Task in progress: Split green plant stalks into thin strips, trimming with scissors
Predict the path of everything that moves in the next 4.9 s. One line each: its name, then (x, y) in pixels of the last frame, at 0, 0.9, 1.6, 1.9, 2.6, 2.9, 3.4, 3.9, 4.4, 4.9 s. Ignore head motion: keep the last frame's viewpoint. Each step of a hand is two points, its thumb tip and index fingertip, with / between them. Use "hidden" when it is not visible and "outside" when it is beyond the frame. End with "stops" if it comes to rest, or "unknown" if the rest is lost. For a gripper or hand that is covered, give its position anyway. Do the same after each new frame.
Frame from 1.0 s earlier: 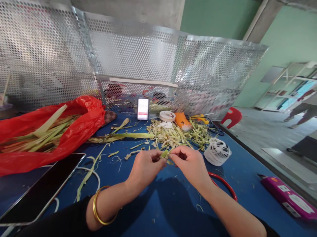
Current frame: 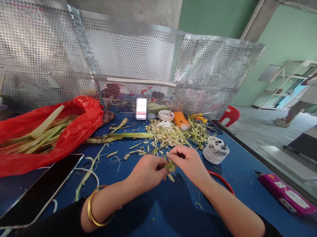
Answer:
small knotted pale green leaf strips: (169, 167) (174, 170) (166, 157) (168, 158) (161, 147) (160, 144) (158, 145) (162, 149) (161, 149) (164, 161)
left hand: (166, 171)/(167, 180) (180, 175)/(174, 184) (170, 157)/(168, 169) (172, 159)/(164, 173) (169, 152)/(168, 156) (164, 145)/(162, 147) (163, 147)/(162, 145) (167, 153)/(165, 156) (164, 149)/(162, 151) (168, 154)/(165, 166)
right hand: (169, 155)/(171, 161) (167, 152)/(168, 158) (169, 149)/(174, 158) (171, 147)/(175, 157) (163, 154)/(159, 162) (162, 159)/(161, 172) (169, 156)/(168, 155) (165, 156)/(165, 163) (173, 156)/(174, 164) (168, 152)/(171, 161)

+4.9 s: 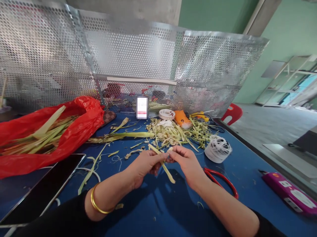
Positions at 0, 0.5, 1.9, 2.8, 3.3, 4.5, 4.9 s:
small knotted pale green leaf strips: (164, 160) (167, 161) (163, 146) (161, 147) (159, 146) (162, 154) (161, 157)
left hand: (169, 153)/(166, 165) (171, 160)/(164, 170) (168, 152)/(167, 154) (165, 149)/(163, 143) (164, 147)/(161, 141) (168, 150)/(165, 158) (168, 153)/(164, 160)
right hand: (168, 151)/(172, 160) (171, 149)/(176, 158) (161, 158)/(161, 167) (163, 163)/(164, 172) (167, 160)/(167, 168) (166, 164)/(166, 173) (169, 156)/(169, 161)

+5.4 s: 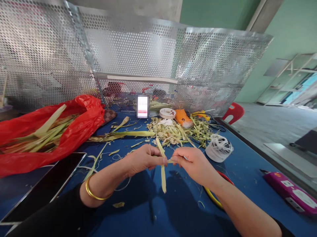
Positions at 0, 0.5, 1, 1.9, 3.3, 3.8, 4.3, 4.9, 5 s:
small knotted pale green leaf strips: (163, 161) (169, 171) (168, 168) (166, 160) (163, 153) (167, 152) (166, 151) (166, 164) (168, 163)
left hand: (169, 161)/(166, 167) (174, 167)/(167, 178) (174, 169)/(170, 178) (172, 153)/(173, 159) (168, 150)/(165, 152) (167, 148)/(170, 150) (169, 150)/(171, 152) (172, 165)/(171, 164) (174, 165)/(173, 169)
right hand: (172, 157)/(176, 167) (166, 160)/(167, 161) (168, 154)/(174, 160) (170, 159)/(170, 165) (170, 157)/(166, 155) (171, 154)/(167, 156) (171, 154)/(166, 150) (171, 154)/(168, 155) (169, 156)/(167, 154)

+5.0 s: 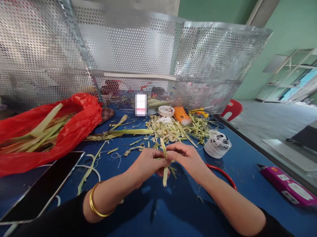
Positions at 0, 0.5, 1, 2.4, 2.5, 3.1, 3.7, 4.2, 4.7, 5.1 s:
small knotted pale green leaf strips: (166, 160) (168, 165) (167, 146) (164, 153) (165, 153) (166, 156) (165, 155) (166, 150) stops
left hand: (172, 162)/(171, 166) (174, 165)/(173, 170) (164, 143)/(172, 148) (167, 148)/(169, 148) (167, 147)/(170, 149) (170, 157)/(166, 150) (169, 154)/(166, 149) (167, 147)/(165, 145) (170, 154)/(171, 150) (170, 151)/(170, 149)
right hand: (167, 153)/(165, 152) (169, 151)/(171, 156) (166, 162)/(158, 154) (166, 172)/(160, 173) (168, 169)/(161, 172) (162, 178)/(158, 178) (159, 179)/(155, 176) (178, 145)/(173, 140) (171, 153)/(165, 152) (171, 152)/(169, 153)

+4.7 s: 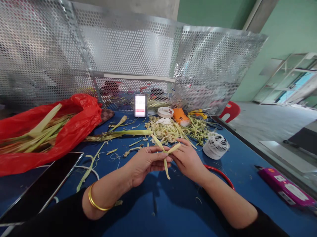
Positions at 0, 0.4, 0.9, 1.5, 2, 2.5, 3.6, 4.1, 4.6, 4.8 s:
small knotted pale green leaf strips: (165, 154) (165, 152) (163, 155) (161, 152) (160, 153) (169, 164) (161, 148) (166, 151) (166, 155) (166, 156)
left hand: (170, 155)/(170, 150) (169, 152)/(170, 150) (170, 154)/(169, 154) (167, 150)/(168, 150) (168, 150)/(168, 153) (174, 164)/(174, 171) (166, 148)/(165, 143) (160, 142)/(170, 147) (170, 156)/(170, 151) (169, 158)/(170, 152)
right hand: (171, 154)/(165, 153) (171, 153)/(168, 154) (173, 152)/(168, 156) (173, 151)/(166, 153) (171, 154)/(168, 156) (168, 153)/(167, 157) (166, 163)/(165, 166) (161, 171)/(153, 161) (161, 185)/(155, 178) (157, 187)/(152, 181)

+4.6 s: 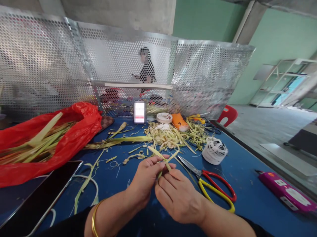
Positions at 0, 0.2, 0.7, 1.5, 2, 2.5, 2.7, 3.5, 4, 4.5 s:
small knotted pale green leaf strips: (165, 162) (166, 163) (164, 159) (166, 170) (167, 164) (166, 161) (166, 160) (166, 161) (166, 163) (163, 160)
left hand: (169, 163)/(170, 158) (169, 164)/(170, 159) (167, 155)/(170, 156) (170, 167)/(171, 181) (169, 160)/(175, 161) (170, 158)/(171, 153) (169, 159)/(169, 152) (170, 165)/(172, 158) (171, 162)/(172, 157) (167, 162)/(168, 157)
right hand: (161, 193)/(155, 186) (157, 196)/(153, 189) (174, 155)/(172, 149) (173, 162)/(171, 163) (171, 166)/(170, 169) (169, 170)/(165, 168) (163, 178)/(156, 172) (167, 171)/(163, 174) (173, 160)/(172, 163) (168, 171)/(161, 168)

